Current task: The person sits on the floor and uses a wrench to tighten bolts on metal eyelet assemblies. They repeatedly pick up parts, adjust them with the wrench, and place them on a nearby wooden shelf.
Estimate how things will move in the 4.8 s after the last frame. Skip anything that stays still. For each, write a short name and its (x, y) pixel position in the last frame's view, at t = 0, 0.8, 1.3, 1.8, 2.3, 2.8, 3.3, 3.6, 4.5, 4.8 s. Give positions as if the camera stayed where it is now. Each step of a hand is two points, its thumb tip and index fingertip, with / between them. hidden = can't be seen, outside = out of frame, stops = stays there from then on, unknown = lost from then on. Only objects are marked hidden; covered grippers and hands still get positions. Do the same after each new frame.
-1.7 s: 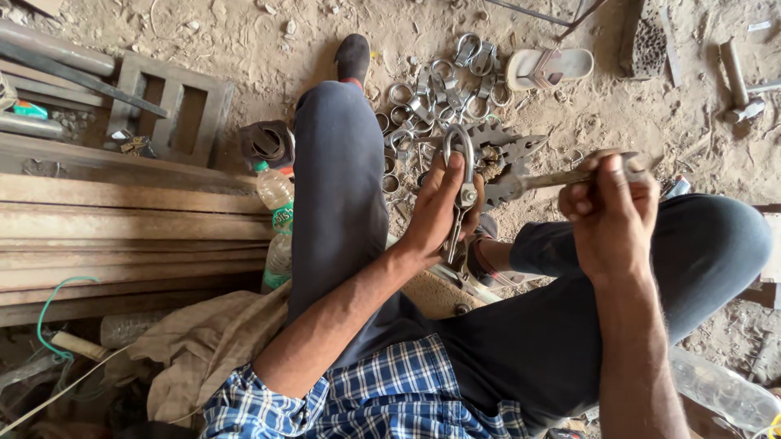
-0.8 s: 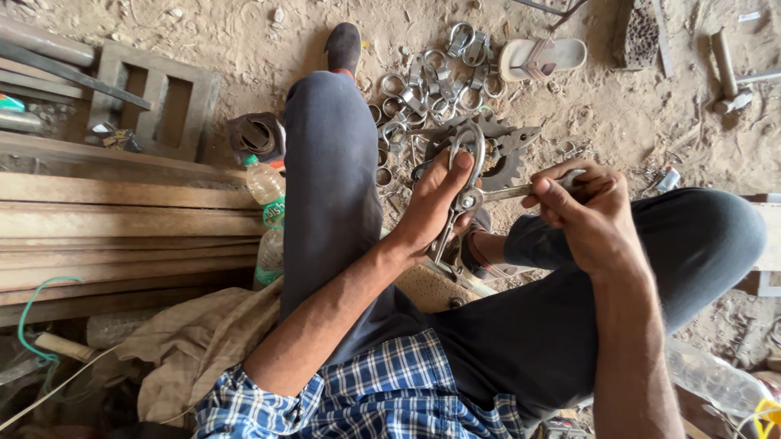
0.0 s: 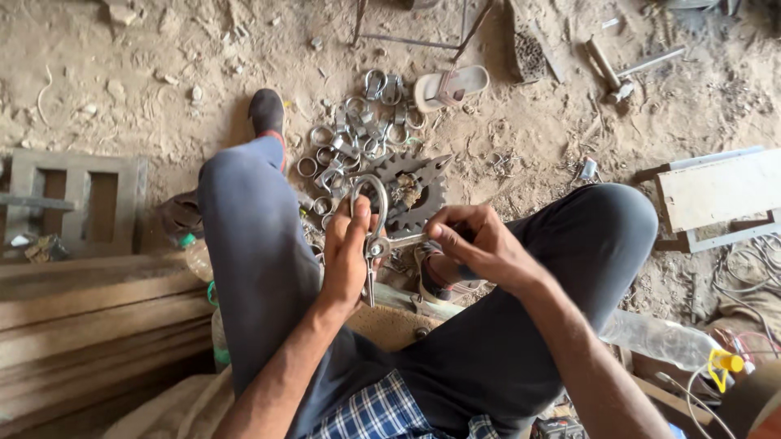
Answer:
silver metal eyelet ring assembly: (376, 234) (355, 228) (345, 217) (383, 201) (406, 218) (436, 226) (437, 219) (408, 215) (445, 222) (453, 223)
small open-ended steel wrench: (417, 239) (392, 285) (397, 281) (482, 166) (472, 182) (495, 182) (500, 181) (437, 246) (478, 171) (511, 175)
left hand: (360, 205)/(374, 221) (346, 219)/(342, 223) (337, 197)/(339, 206) (404, 227)/(383, 203) (416, 228)/(406, 214) (445, 257)/(443, 243) (428, 244)/(445, 215) (421, 203)/(422, 191) (449, 262)/(464, 233) (446, 260)/(467, 224)
right hand: (432, 233)/(427, 239) (407, 287)/(387, 303) (414, 281)/(398, 305) (502, 191)/(480, 194) (456, 203)/(450, 192) (478, 183)/(470, 194) (477, 181)/(476, 189) (443, 227)/(429, 219) (463, 181)/(459, 187) (492, 174)/(483, 176)

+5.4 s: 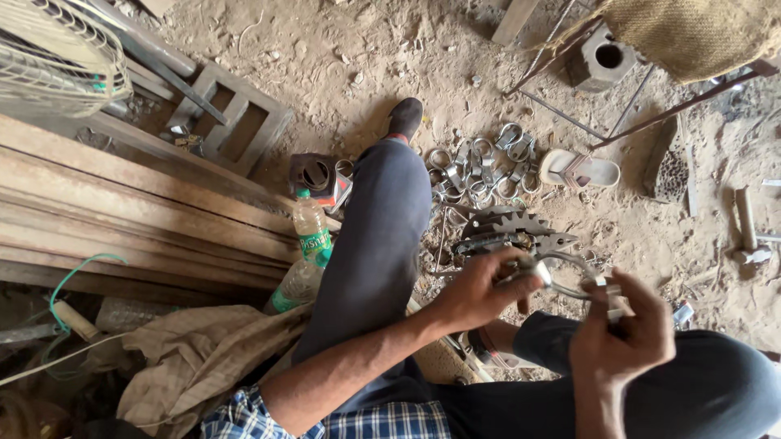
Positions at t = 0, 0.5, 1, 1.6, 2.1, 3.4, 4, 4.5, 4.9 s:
silver metal eyelet ring assembly: (543, 272) (549, 286) (537, 285) (521, 268) (520, 259) (525, 277) (534, 268) (528, 267) (524, 253)
small open-ended steel wrench: (614, 305) (626, 273) (595, 313) (625, 274) (579, 267) (582, 254) (568, 297) (610, 249) (613, 254)
left hand: (537, 284)/(538, 284) (545, 303)/(548, 294) (532, 296)/(523, 295) (528, 284)/(521, 285) (508, 254)/(500, 273) (517, 288)/(518, 289) (535, 277)/(514, 256) (529, 293)/(524, 285) (508, 256)/(520, 270)
right hand: (607, 282)/(619, 274) (606, 269)/(597, 269) (573, 292)/(597, 292) (583, 270)/(602, 253) (573, 266)/(550, 271) (579, 259)/(559, 274) (567, 289)/(574, 288) (597, 254)/(589, 261) (604, 257)/(586, 263)

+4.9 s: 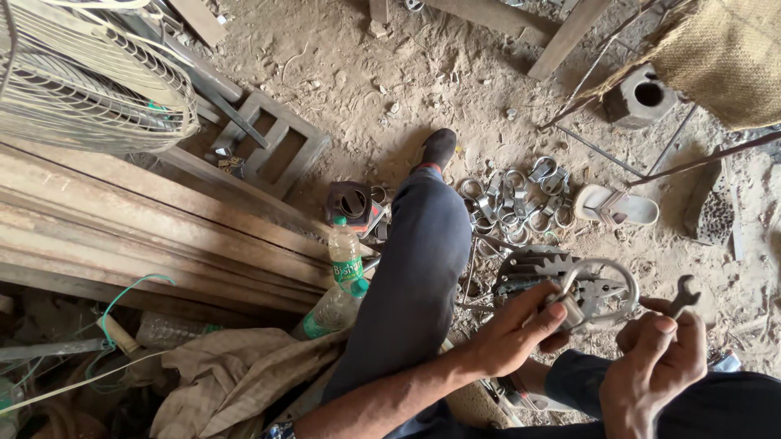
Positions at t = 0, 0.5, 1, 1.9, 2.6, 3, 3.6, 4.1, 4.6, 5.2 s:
silver metal eyelet ring assembly: (576, 302) (518, 262) (522, 267) (501, 285) (501, 293) (501, 300) (499, 305) (486, 300) (478, 276) (524, 273)
small open-ended steel wrench: (674, 311) (608, 340) (551, 348) (510, 329) (525, 350) (527, 352) (519, 353) (520, 351) (533, 333) (637, 335)
left hand: (561, 305)/(570, 319) (524, 284)/(525, 259) (505, 287)/(520, 268) (463, 266)/(497, 274) (462, 265)/(499, 281) (457, 270)/(497, 293) (455, 275)/(499, 301) (449, 265)/(491, 298) (467, 248)/(483, 274) (535, 301)/(528, 276)
right hand: (665, 314)/(641, 316) (601, 332)/(602, 301) (541, 359)/(556, 317) (515, 343)/(515, 303) (526, 359)/(516, 317) (519, 374)/(520, 328) (510, 385)/(512, 334) (524, 389)/(516, 336) (535, 358)/(544, 314) (632, 343)/(624, 335)

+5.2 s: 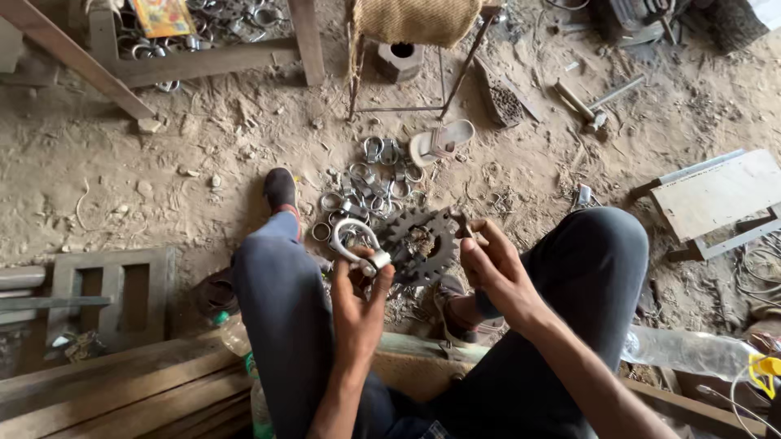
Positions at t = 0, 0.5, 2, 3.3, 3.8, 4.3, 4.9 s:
silver metal eyelet ring assembly: (365, 254) (378, 273) (350, 267) (411, 244) (411, 245) (397, 262) (411, 268)
small open-ended steel wrench: (469, 238) (548, 245) (483, 212) (474, 200) (476, 215) (549, 171) (460, 233)
left hand: (386, 269)/(372, 252) (383, 267)/(387, 262) (375, 267)/(346, 249) (420, 267)/(411, 250) (419, 267)/(409, 247) (413, 267)/(414, 265) (413, 263)/(427, 260)
right hand: (468, 246)/(463, 244) (528, 220)/(520, 207) (476, 223)/(466, 201) (480, 198)/(460, 187) (460, 223)/(463, 204) (527, 171)/(527, 159) (446, 241)/(444, 226)

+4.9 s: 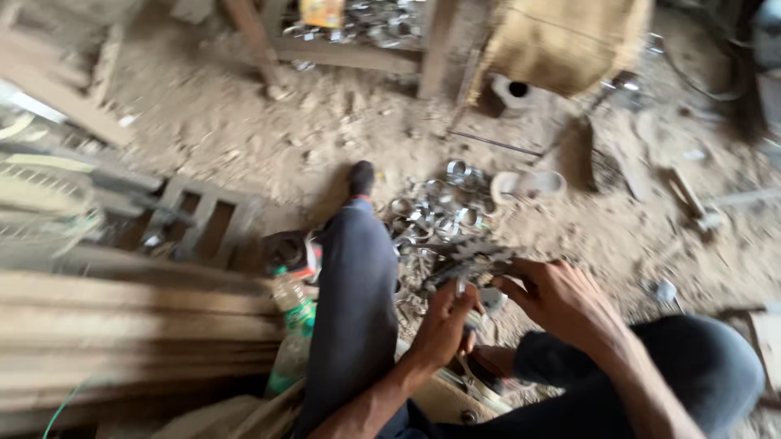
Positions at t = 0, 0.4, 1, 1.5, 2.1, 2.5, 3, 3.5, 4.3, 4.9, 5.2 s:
silver metal eyelet ring assembly: (465, 293) (471, 284) (465, 284) (463, 281) (462, 281) (466, 293) (470, 297) (466, 295) (466, 286) (422, 273) (425, 275)
small open-ended steel wrench: (525, 278) (518, 267) (510, 275) (507, 270) (507, 269) (509, 269) (516, 276) (512, 278) (574, 249) (482, 289) (463, 300)
left hand: (470, 288)/(482, 291) (479, 294)/(480, 299) (470, 292)/(465, 307) (468, 291)/(465, 304) (474, 290)/(471, 299) (494, 314)/(478, 277) (486, 321)/(471, 275) (495, 317)/(479, 283) (483, 309)/(474, 271) (411, 253)/(426, 271) (402, 257)/(423, 272)
right hand: (509, 280)/(511, 266) (492, 275)/(513, 281) (482, 276)/(512, 289) (480, 275)/(512, 291) (482, 275)/(506, 287) (487, 273)/(503, 276) (490, 280)/(510, 278) (488, 280)/(498, 268) (552, 241)/(564, 208) (473, 296)/(462, 279) (465, 302)/(454, 287)

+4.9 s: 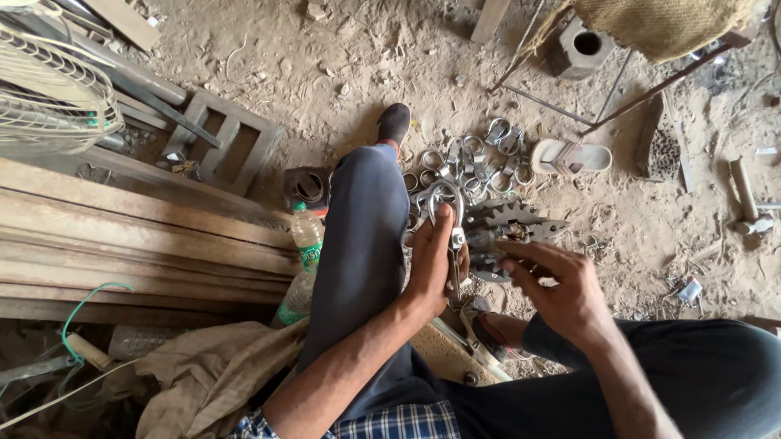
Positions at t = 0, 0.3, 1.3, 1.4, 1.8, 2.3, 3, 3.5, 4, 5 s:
silver metal eyelet ring assembly: (454, 232) (456, 234) (481, 236) (485, 240) (495, 250) (491, 251) (485, 258) (484, 257) (480, 251) (489, 236)
small open-ended steel wrench: (517, 259) (492, 267) (540, 255) (551, 246) (590, 263) (595, 268) (535, 275) (529, 280) hidden hidden
left hand: (446, 209)/(457, 230) (436, 211)/(455, 230) (469, 224)/(476, 247) (472, 224)/(481, 249) (482, 229)/(493, 252) (482, 229)/(489, 251) (483, 239)/(492, 270) (482, 240)/(490, 270) (480, 241)/(486, 268) (464, 207)/(466, 235)
right hand: (506, 264)/(498, 245) (495, 269)/(485, 252) (516, 267)/(524, 239) (526, 252)/(532, 232) (574, 243)/(656, 201) (574, 235)/(567, 227) (526, 267)/(516, 253) (516, 271)/(509, 255) (679, 249)/(650, 233) unknown

